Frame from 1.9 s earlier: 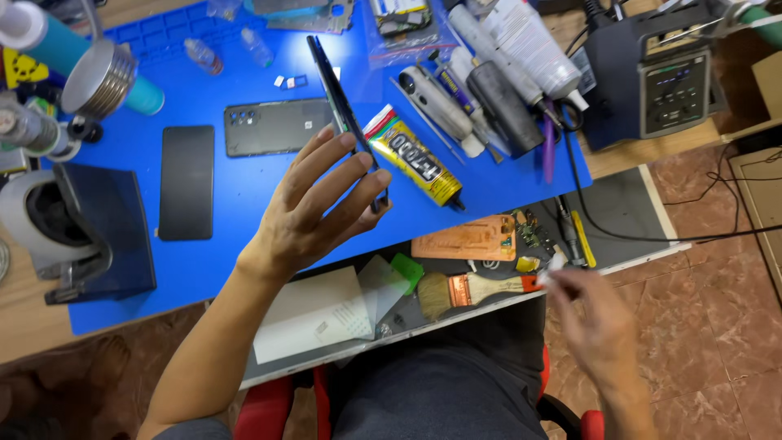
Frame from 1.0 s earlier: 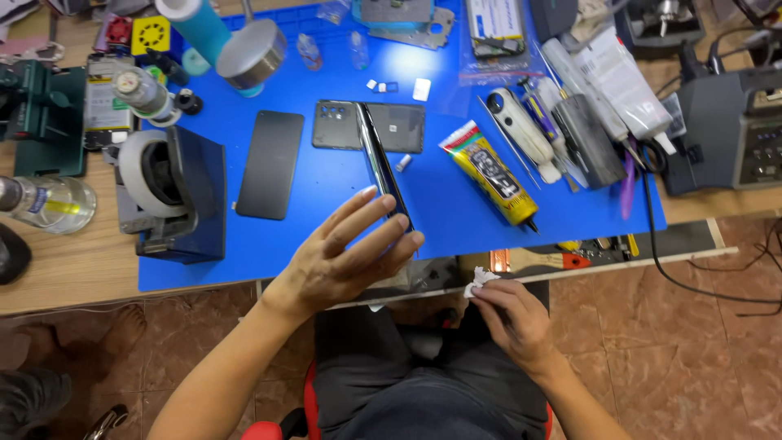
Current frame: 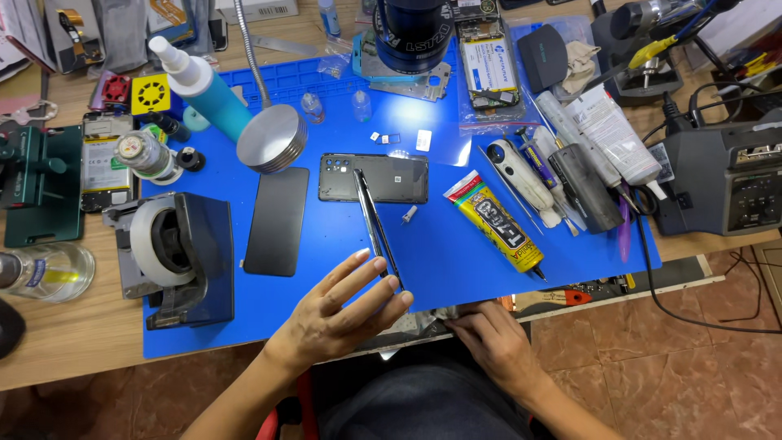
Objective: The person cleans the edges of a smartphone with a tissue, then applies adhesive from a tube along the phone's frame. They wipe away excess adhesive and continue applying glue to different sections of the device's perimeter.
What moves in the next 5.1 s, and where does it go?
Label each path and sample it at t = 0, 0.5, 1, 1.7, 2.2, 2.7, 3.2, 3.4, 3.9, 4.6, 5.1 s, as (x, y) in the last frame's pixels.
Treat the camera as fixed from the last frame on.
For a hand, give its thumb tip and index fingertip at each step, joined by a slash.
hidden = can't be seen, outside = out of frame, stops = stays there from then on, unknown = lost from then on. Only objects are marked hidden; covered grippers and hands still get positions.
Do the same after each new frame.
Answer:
black smartphone: (379, 235) (386, 244) (376, 245) (370, 244) (370, 246) (369, 246) (368, 246) (367, 247) (368, 250) (362, 256) (360, 265)
small rolled piece of tissue: (409, 214) (409, 214) (406, 210) (401, 202) (385, 211) (380, 210) (377, 202) (377, 198) (376, 192) (412, 171) (433, 217)
left hand: (401, 299)/(410, 296) (409, 313)/(415, 307) (404, 312)/(409, 308) (397, 310)/(403, 303) (396, 309)/(402, 305) (399, 310)/(402, 306) (398, 312)/(402, 305) (398, 314)/(402, 309) (398, 316)/(403, 311) (396, 328)/(399, 322) (391, 338)/(395, 336)
right hand: (451, 324)/(458, 321) (449, 323)/(443, 314) (414, 222)/(410, 218) (405, 199)/(393, 190) (384, 210)/(380, 203) (380, 209)/(375, 203) (379, 200)/(371, 191) (378, 198)/(371, 189) (376, 192)/(368, 182) (416, 168)/(418, 159) (439, 204)/(445, 222)

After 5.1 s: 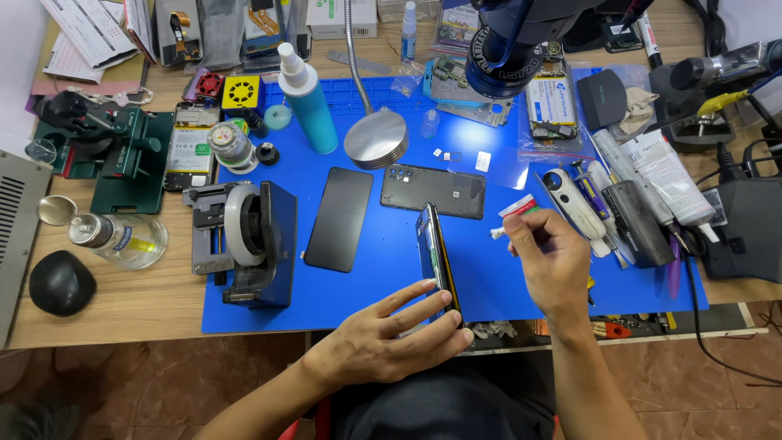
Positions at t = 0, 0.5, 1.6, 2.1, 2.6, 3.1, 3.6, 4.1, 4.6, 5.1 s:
black smartphone: (437, 265) (434, 268) (441, 281) (432, 295) (453, 313) (469, 330) (471, 338) stops
yellow and silver T-7000 glue tube: (538, 232) (538, 232) (538, 232) (538, 232) (561, 233) (572, 173) (542, 173) stops
small rolled piece of tissue: (497, 232) (516, 337) hidden hidden hidden hidden hidden hidden hidden hidden
left hand: (459, 338)/(471, 334) (454, 347)/(469, 336) (467, 366)/(469, 315) (463, 371)/(473, 370) (470, 390)/(482, 391) (483, 408)/(497, 412) (481, 414)/(496, 419) (483, 416)/(501, 425) stops
right hand: (510, 219)/(512, 237) (527, 347)/(521, 336) (492, 323)/(504, 296) (552, 283)/(560, 258) (567, 255)/(575, 241) (556, 190)/(549, 158) (519, 188)/(517, 165) (516, 190)/(517, 170) stops

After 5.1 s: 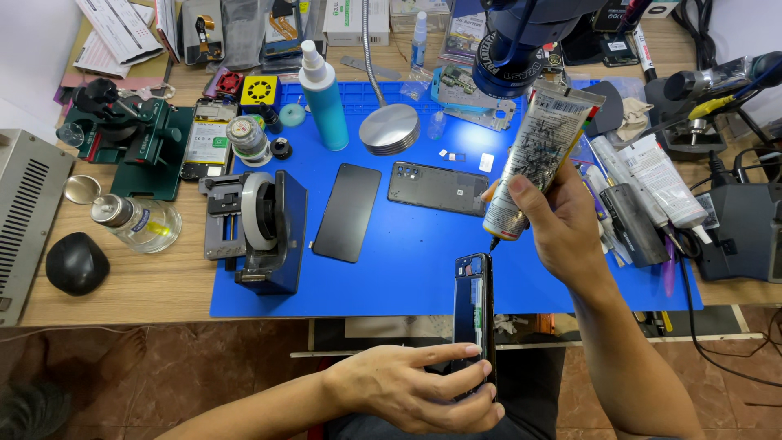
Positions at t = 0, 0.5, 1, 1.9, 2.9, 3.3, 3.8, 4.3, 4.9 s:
black smartphone: (474, 324) (468, 317) (458, 287) (438, 269) (429, 271) (428, 268) (423, 250) (399, 226) (408, 240)
yellow and silver T-7000 glue tube: (539, 161) (541, 173) (540, 244) (543, 247) (543, 247) (543, 247) (543, 250) (629, 225) (530, 245)
left hand: (484, 398)/(501, 403) (484, 396)/(497, 400) (478, 369)/(492, 369) (443, 269)/(439, 215) (430, 260)/(424, 211) (418, 249)/(412, 207) (353, 225)/(379, 209) (324, 213)/(358, 197) (335, 228)/(364, 197)
right hand: (515, 180)/(518, 167) (522, 191)/(519, 173) (542, 245)/(537, 234) (461, 297)/(477, 191) (436, 290)/(434, 205) (445, 295)/(443, 192) (523, 256)/(561, 210) (642, 224)/(634, 179) (512, 245)/(530, 216)

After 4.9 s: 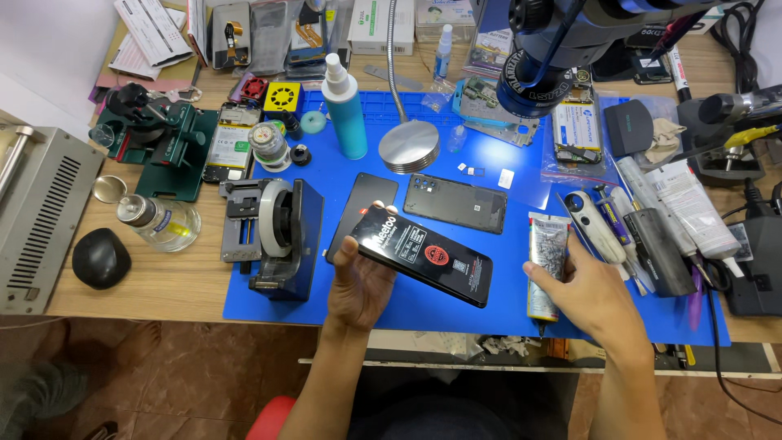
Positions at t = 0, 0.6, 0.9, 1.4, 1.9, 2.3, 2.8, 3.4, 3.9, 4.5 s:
black smartphone: (422, 254) (435, 269) (431, 269) (429, 264) (430, 263) (430, 264) (424, 262) (426, 264) (449, 282) (415, 253)
left hand: (348, 238)/(379, 207) (384, 244)/(399, 215) (380, 243)/(394, 213) (376, 240)/(389, 213) (374, 237)/(387, 211) (371, 239)/(388, 213) (360, 239)/(383, 217) (361, 251)/(380, 217) (394, 265)/(405, 227) (363, 238)/(366, 215)
right hand: (528, 265)/(548, 235) (457, 294)/(459, 217) (442, 295)/(440, 216) (443, 291)/(442, 208) (441, 289)/(443, 208) (442, 289)/(443, 211) (469, 266)/(468, 204) (524, 294)/(518, 240) (489, 308)/(480, 238) (529, 274)/(525, 252)

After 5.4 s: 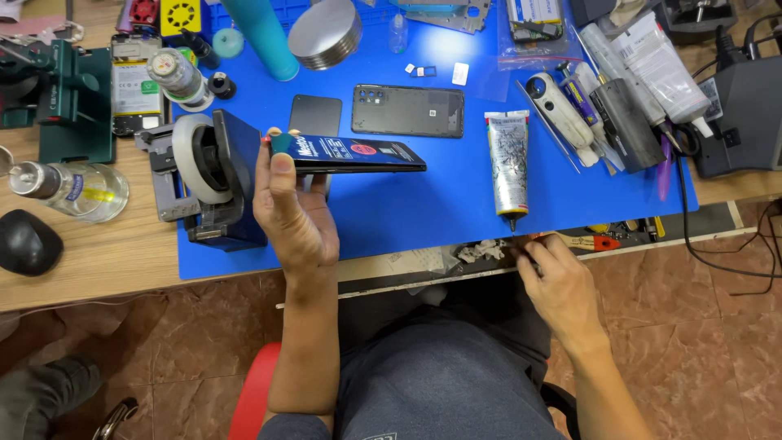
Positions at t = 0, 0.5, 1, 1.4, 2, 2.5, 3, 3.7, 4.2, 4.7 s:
black smartphone: (348, 154) (339, 149) (307, 142) (297, 148) (299, 152) (301, 152) (302, 152) (304, 153) (311, 157) (323, 151)
small rolled piece of tissue: hidden (555, 233) (400, 153) (393, 156) (392, 159) (393, 157) (393, 155) (398, 156) (411, 150) (414, 219)
left hand: (281, 159)/(270, 129) (280, 158)/(260, 131) (263, 157)/(240, 130) (263, 168)/(232, 140) (268, 173)/(232, 142) (271, 173)/(234, 143) (274, 172)/(235, 142) (279, 173)/(233, 143) (275, 178)/(236, 148) (246, 162)/(246, 132)
right hand: (520, 255)/(524, 248) (559, 243)/(559, 227) (404, 161)/(404, 151) (395, 163)/(397, 158) (392, 165)/(393, 160) (394, 164)/(395, 159) (395, 163)/(397, 155) (396, 161)/(402, 154) (411, 154)/(417, 148) (420, 227)/(415, 215)

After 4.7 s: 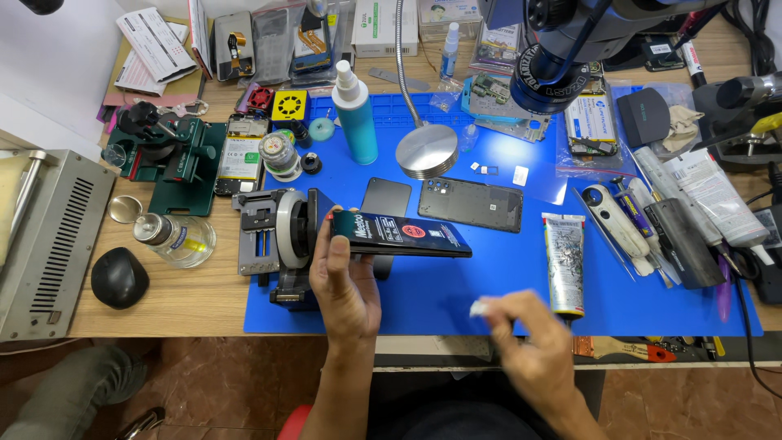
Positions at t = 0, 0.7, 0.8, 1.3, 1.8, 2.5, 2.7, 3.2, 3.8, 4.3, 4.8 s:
black smartphone: (402, 235) (413, 234) (414, 235) (423, 244) (459, 262) (446, 256) (444, 257) (440, 247) (422, 227) (419, 225) (418, 220)
yellow and silver T-7000 glue tube: (565, 265) (565, 265) (565, 265) (565, 265) (565, 265) (565, 265) (565, 265) (565, 265) (565, 265) (618, 245) (587, 236)
left hand: (340, 239)/(337, 209) (338, 231)/(355, 211) (341, 230)/(360, 209) (348, 228)/(376, 206) (399, 235)/(406, 205) (381, 232)/(392, 204) (380, 233)/(392, 206) (373, 226)/(393, 206) (352, 214)/(377, 197) (345, 216)/(372, 202) (343, 217)/(375, 207)
right hand: (486, 317)/(481, 304) (504, 375)/(501, 356) (552, 385)/(551, 364) (560, 254)/(604, 226) (488, 298)/(476, 227) (467, 291)/(457, 223) (464, 292)/(454, 224) (460, 276)/(454, 214) (568, 229)/(593, 204) (636, 254)/(628, 209) (636, 247)/(616, 214)

